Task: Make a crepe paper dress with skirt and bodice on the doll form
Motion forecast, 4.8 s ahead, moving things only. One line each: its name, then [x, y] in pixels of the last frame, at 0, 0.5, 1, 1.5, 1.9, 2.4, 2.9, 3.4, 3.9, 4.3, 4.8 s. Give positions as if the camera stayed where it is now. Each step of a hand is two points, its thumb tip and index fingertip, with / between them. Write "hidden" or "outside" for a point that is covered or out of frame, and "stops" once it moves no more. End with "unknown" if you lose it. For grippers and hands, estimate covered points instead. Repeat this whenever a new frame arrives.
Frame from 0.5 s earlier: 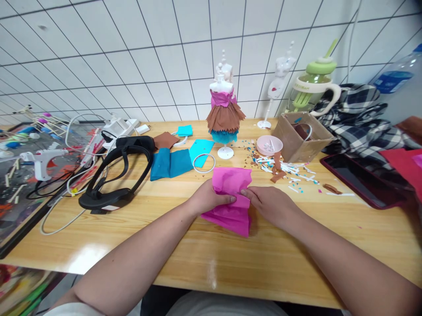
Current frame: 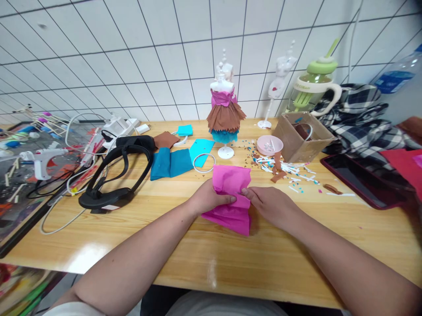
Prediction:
pink crepe paper sheet: [231, 206] [231, 207] [231, 207] [232, 208] [232, 209] [231, 210] [232, 213] [232, 213] [230, 208] [234, 196] [235, 199]
left hand: [238, 200]/[236, 185] [238, 202]/[237, 186] [238, 203]/[236, 188] [239, 203]/[237, 187] [239, 205]/[237, 189] [239, 205]/[237, 192] [239, 209]/[239, 195] [239, 209]/[239, 195] [231, 195]/[236, 184] [230, 181]/[236, 185] [237, 193]/[235, 176]
right hand: [244, 190]/[249, 204] [240, 191]/[247, 205] [239, 192]/[246, 205] [238, 192]/[246, 206] [237, 193]/[244, 204] [237, 193]/[244, 205] [236, 194]/[243, 206] [236, 195]/[243, 207] [239, 190]/[243, 203] [238, 197]/[238, 198] [245, 184]/[244, 197]

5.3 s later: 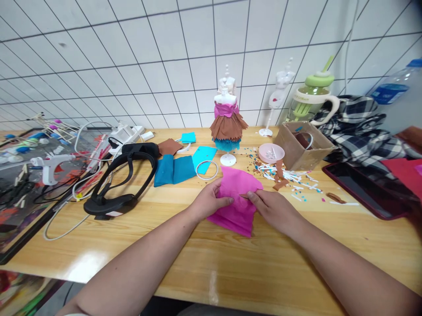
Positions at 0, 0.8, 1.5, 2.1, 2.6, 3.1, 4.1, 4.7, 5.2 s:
pink crepe paper sheet: [235, 207] [236, 210] [236, 210] [237, 212] [237, 213] [238, 213] [237, 214] [238, 215] [240, 217]
right hand: [247, 193]/[253, 207] [242, 196]/[245, 207] [244, 196]/[247, 208] [241, 198]/[243, 208] [243, 195]/[248, 207] [243, 195]/[246, 206] stops

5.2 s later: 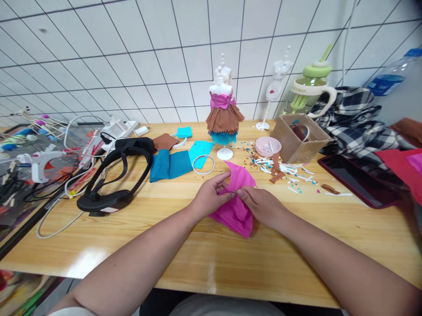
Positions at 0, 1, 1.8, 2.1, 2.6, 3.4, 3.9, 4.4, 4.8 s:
pink crepe paper sheet: [236, 210] [239, 216] [238, 228] [218, 183] [160, 167] [153, 172] stops
small pink crepe paper strip: hidden hidden [255, 175] [264, 184] [276, 188] [237, 187] [244, 204] [239, 195] [242, 200]
black thread snips: hidden hidden [263, 187] [275, 183] [285, 170] [257, 186] [254, 186] [276, 168] [264, 166]
brown crepe paper scrap: [276, 169] [276, 169] [276, 169] hidden hidden [249, 174] [233, 187] [250, 179] [261, 173]
left hand: [236, 195]/[232, 172] [237, 200]/[236, 176] [235, 221]/[234, 196] [211, 176]/[216, 171] [198, 166]/[196, 152] [234, 200]/[237, 174] [223, 202]/[235, 208] [212, 188]/[228, 190] [230, 207]/[238, 205]
right hand: [237, 191]/[241, 202] [236, 192]/[239, 201] [248, 187]/[256, 188] [260, 179]/[265, 181] [280, 177]/[287, 175] [258, 184]/[248, 181] [245, 193]/[239, 175] [276, 171]/[273, 167] [278, 176]/[265, 160]

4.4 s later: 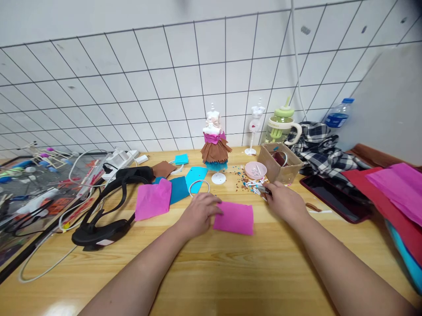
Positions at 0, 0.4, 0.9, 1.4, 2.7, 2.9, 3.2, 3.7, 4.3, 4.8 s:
small pink crepe paper strip: [234, 218] [237, 223] [230, 219] [228, 210] [230, 208] [229, 207] [228, 207] [228, 201] [229, 205] [229, 205]
black thread snips: [265, 190] [254, 189] [263, 196] stops
brown crepe paper scrap: [243, 202] [253, 195] [265, 188] stops
left hand: [209, 212]/[223, 214] [226, 231]/[234, 229] [223, 238]/[221, 230] [227, 231]/[227, 223] [221, 211]/[216, 215] [219, 207]/[214, 212] [218, 206]/[214, 211] [220, 211]/[219, 208] [219, 213]/[218, 215] [221, 217]/[218, 215]
right hand: [265, 193]/[264, 189] [267, 197]/[255, 183] [246, 217]/[235, 210] [240, 220]/[231, 220] [239, 210]/[234, 200] [237, 206]/[234, 198] [238, 209]/[234, 195] [243, 204]/[236, 191] [241, 215]/[233, 203] [239, 208]/[234, 199]

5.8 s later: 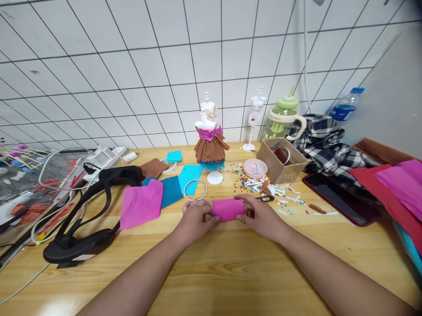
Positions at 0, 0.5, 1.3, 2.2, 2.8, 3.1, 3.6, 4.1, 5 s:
left hand: [219, 218]/[209, 223] [219, 218]/[210, 223] [221, 222]/[211, 225] [224, 224]/[215, 221] [217, 220]/[212, 223] [219, 218]/[216, 216] [215, 220]/[216, 220] [224, 224]/[218, 222] [218, 210]/[213, 214]
right hand: [239, 215]/[234, 200] [239, 211]/[235, 198] [237, 207]/[235, 195] [236, 207]/[235, 197] [237, 210]/[234, 196] [240, 209]/[236, 198] [240, 208]/[238, 200] [240, 207]/[239, 200] [242, 210]/[239, 196]

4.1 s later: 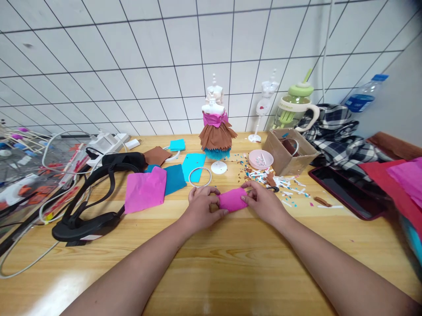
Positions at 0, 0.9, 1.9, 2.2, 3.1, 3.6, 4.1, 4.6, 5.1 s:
left hand: [227, 212]/[221, 210] [222, 198]/[216, 202] [243, 244]/[239, 204] [241, 243]/[233, 201] [224, 209]/[227, 206] [218, 204]/[215, 204] [217, 200]/[215, 203] [216, 203]/[212, 202] [233, 221]/[236, 194]
right hand: [244, 196]/[242, 189] [245, 200]/[242, 186] [246, 198]/[243, 182] [241, 220]/[233, 199] [242, 207]/[239, 207] [241, 206]/[243, 209] [240, 199]/[244, 206] [237, 198]/[244, 205] [236, 197]/[242, 202]

